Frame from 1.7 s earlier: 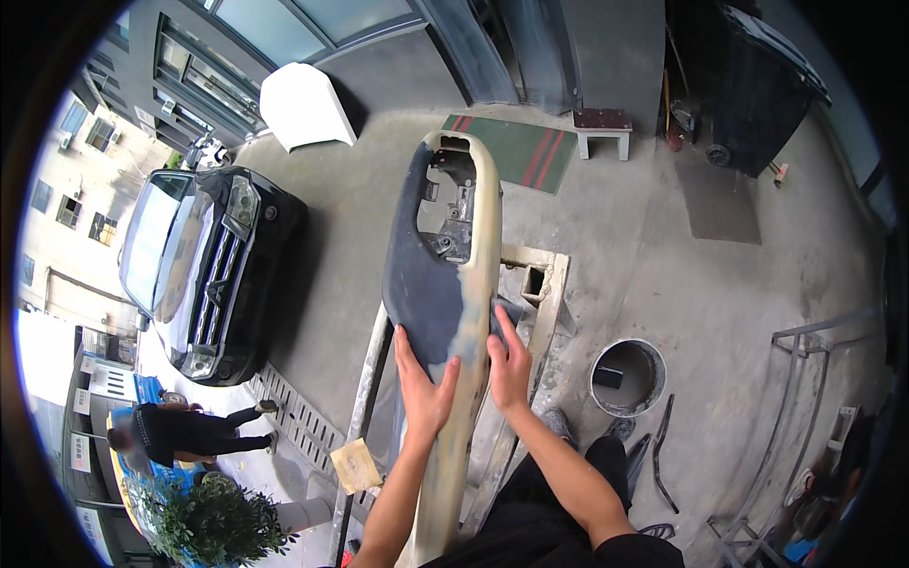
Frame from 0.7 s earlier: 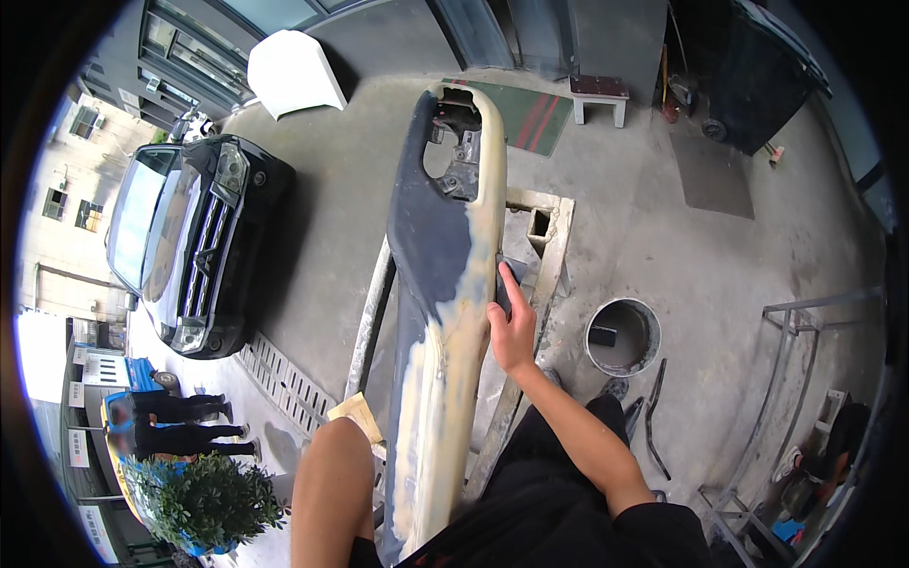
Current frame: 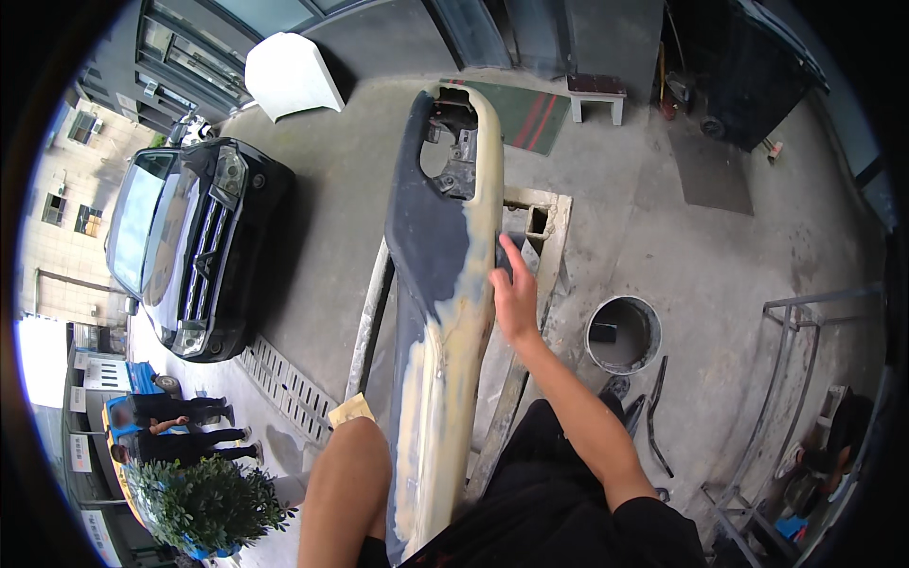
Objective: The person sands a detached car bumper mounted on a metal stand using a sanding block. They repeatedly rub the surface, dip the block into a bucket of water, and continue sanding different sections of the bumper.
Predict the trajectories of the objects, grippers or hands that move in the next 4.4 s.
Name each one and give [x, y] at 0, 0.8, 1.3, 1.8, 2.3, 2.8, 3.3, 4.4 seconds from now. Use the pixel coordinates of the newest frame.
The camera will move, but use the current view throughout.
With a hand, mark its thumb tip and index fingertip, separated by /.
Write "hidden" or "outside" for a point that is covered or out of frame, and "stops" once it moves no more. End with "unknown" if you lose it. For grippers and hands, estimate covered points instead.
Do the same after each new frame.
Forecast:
black sanding block: [503, 260] [501, 280] [501, 253] [502, 289] [510, 256] [507, 240] [520, 245] [523, 258]
right hand: [493, 276]/[504, 243] [495, 287]/[500, 245] [494, 276]/[502, 232] [503, 291]/[504, 261] [515, 233]/[512, 234] [505, 203]/[498, 217] [539, 211]/[519, 234] [529, 240]/[522, 229]

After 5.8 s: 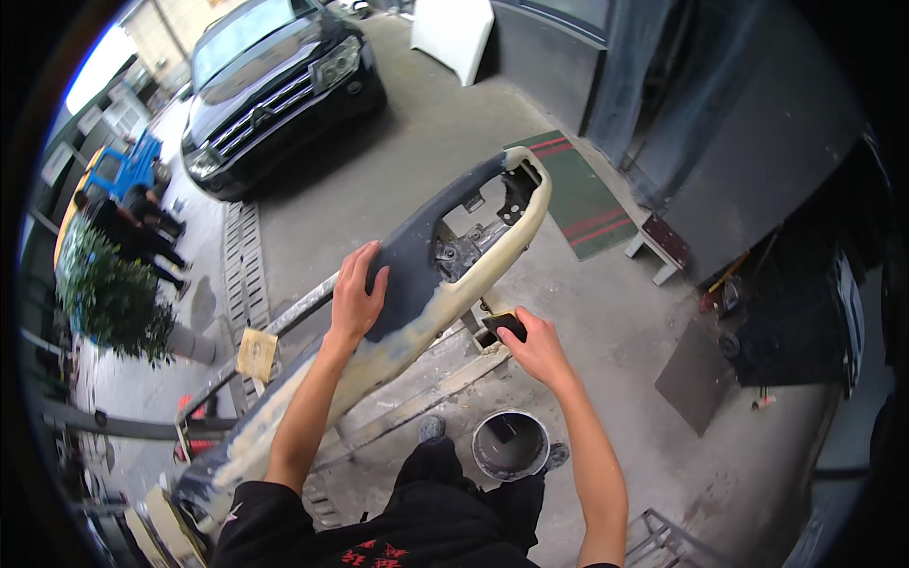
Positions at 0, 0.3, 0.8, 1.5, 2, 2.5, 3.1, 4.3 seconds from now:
black sanding block: [506, 328] [505, 397] [489, 457] hidden hidden [505, 434] hidden [471, 328]
left hand: [388, 274]/[379, 248] [467, 423]/[464, 422] [485, 450]/[489, 439] [528, 431]/[530, 430] [526, 430]/[530, 429] [511, 436]/[498, 438] [457, 329]/[449, 332] [457, 308]/[446, 324]
right hand: [503, 331]/[510, 326] [505, 393]/[501, 385] [501, 475]/[478, 451] [651, 300]/[651, 297] [644, 296]/[642, 295] [565, 279]/[552, 285] [422, 228]/[420, 241] [393, 253]/[362, 251]

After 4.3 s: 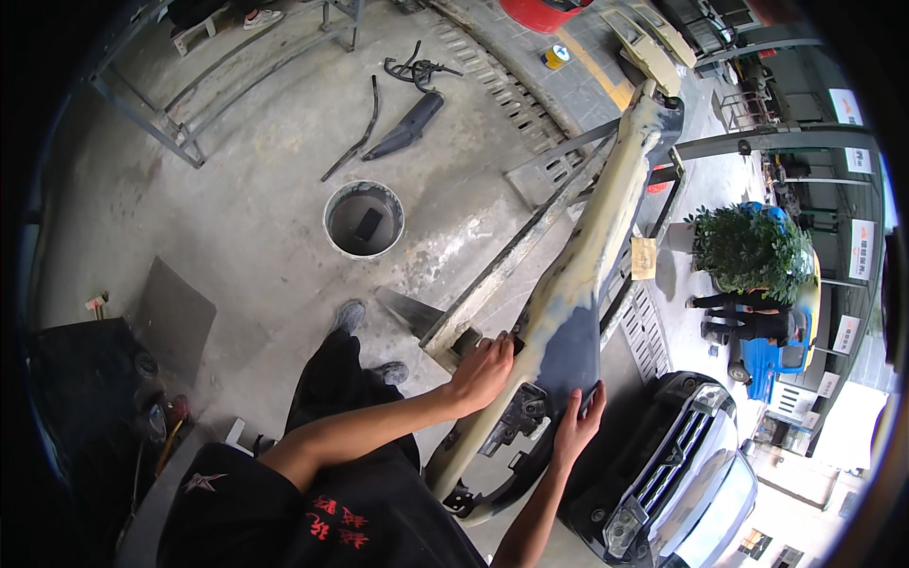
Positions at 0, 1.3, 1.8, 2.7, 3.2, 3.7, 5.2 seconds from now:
black sanding block: [480, 344] [492, 331] [483, 327] [484, 316] stops
left hand: [501, 360]/[506, 342] [496, 350]/[498, 335] [498, 349]/[503, 331] [499, 334]/[499, 321] [497, 343]/[495, 331] stops

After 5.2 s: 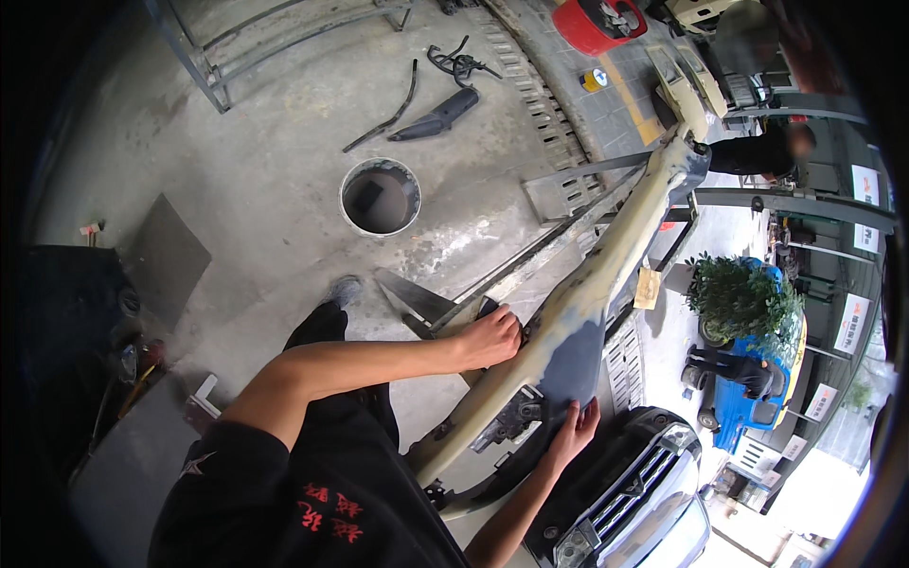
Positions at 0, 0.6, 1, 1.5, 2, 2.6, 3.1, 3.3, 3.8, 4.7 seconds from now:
black sanding block: [496, 315] [494, 322] [495, 322] [495, 321] [494, 324] [500, 314] [496, 317] [490, 326] [522, 318] [526, 330]
left hand: [506, 341]/[507, 330] [504, 347]/[505, 335] [506, 342]/[507, 329] [506, 343]/[509, 327] [505, 347]/[509, 330] [506, 339]/[506, 327] [505, 343]/[510, 326] [504, 351]/[511, 330] [528, 330]/[527, 315] [512, 331]/[514, 325]

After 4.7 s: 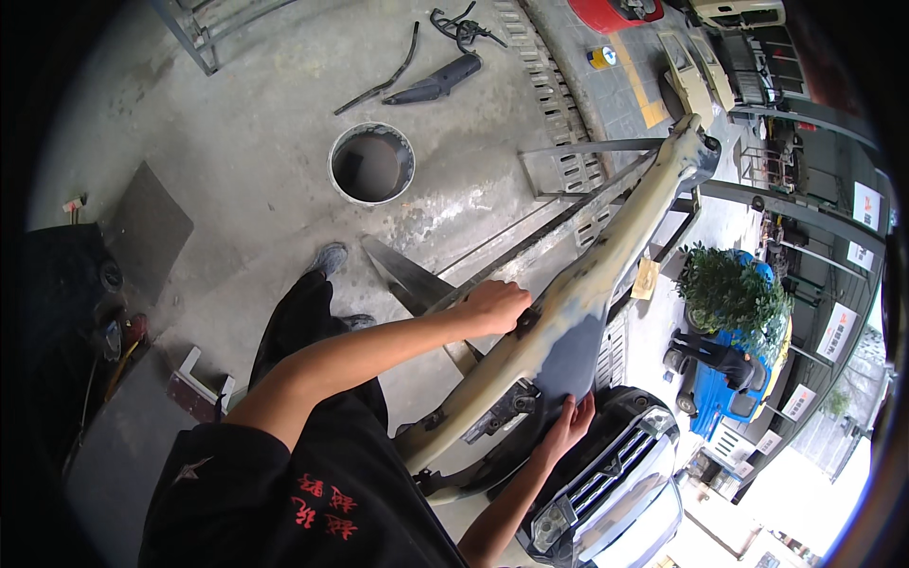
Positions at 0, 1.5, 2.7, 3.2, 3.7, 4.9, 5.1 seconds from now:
black sanding block: [523, 317] [527, 309] [530, 311] [418, 344] [434, 415] [431, 399] [431, 404]
left hand: [508, 316]/[510, 310] [518, 311]/[521, 299] [523, 311]/[526, 303] [421, 351]/[426, 340] [432, 429]/[433, 405] [421, 416]/[430, 392] [423, 418]/[434, 393]
right hand: [572, 397]/[587, 389] [569, 395]/[587, 389] [570, 397]/[587, 390] [581, 381]/[597, 374] [589, 375]/[605, 369] [573, 375]/[591, 363] [575, 376]/[594, 364]

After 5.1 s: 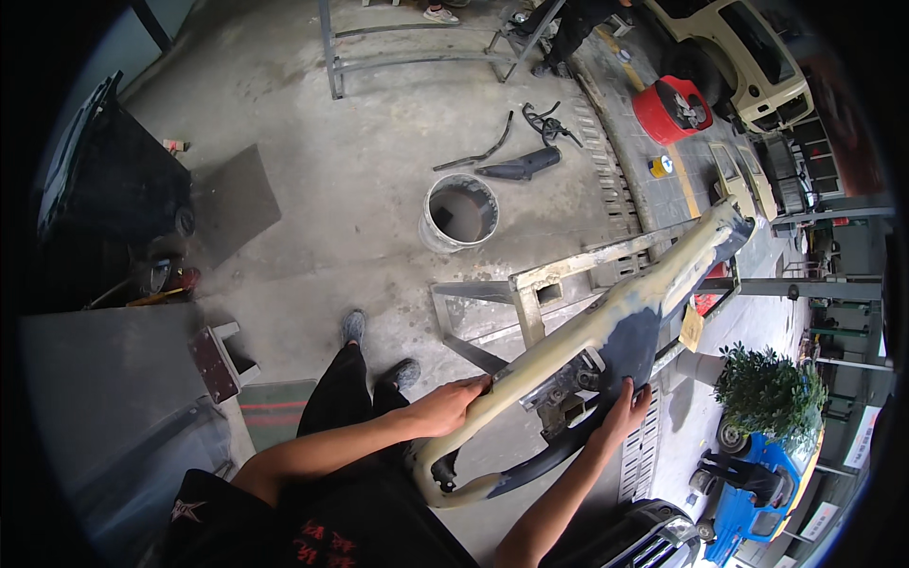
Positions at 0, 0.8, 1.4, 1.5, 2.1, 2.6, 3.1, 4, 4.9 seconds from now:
black sanding block: [486, 383] [491, 391] [495, 386] [493, 389] [497, 382] [491, 382] [487, 389] [486, 394] [507, 378]
left hand: [473, 396]/[491, 373] [471, 416]/[491, 383] [478, 407]/[499, 380] [477, 407]/[496, 381] [465, 399]/[505, 374] [461, 398]/[497, 378] [460, 401]/[496, 381] [460, 407]/[500, 384] [477, 395]/[516, 383]
right hand: [630, 379]/[647, 380] [640, 385]/[655, 391] [645, 385]/[658, 393] [643, 384]/[656, 393] [634, 382]/[650, 394] [636, 381]/[650, 393] [639, 384]/[653, 396] stops

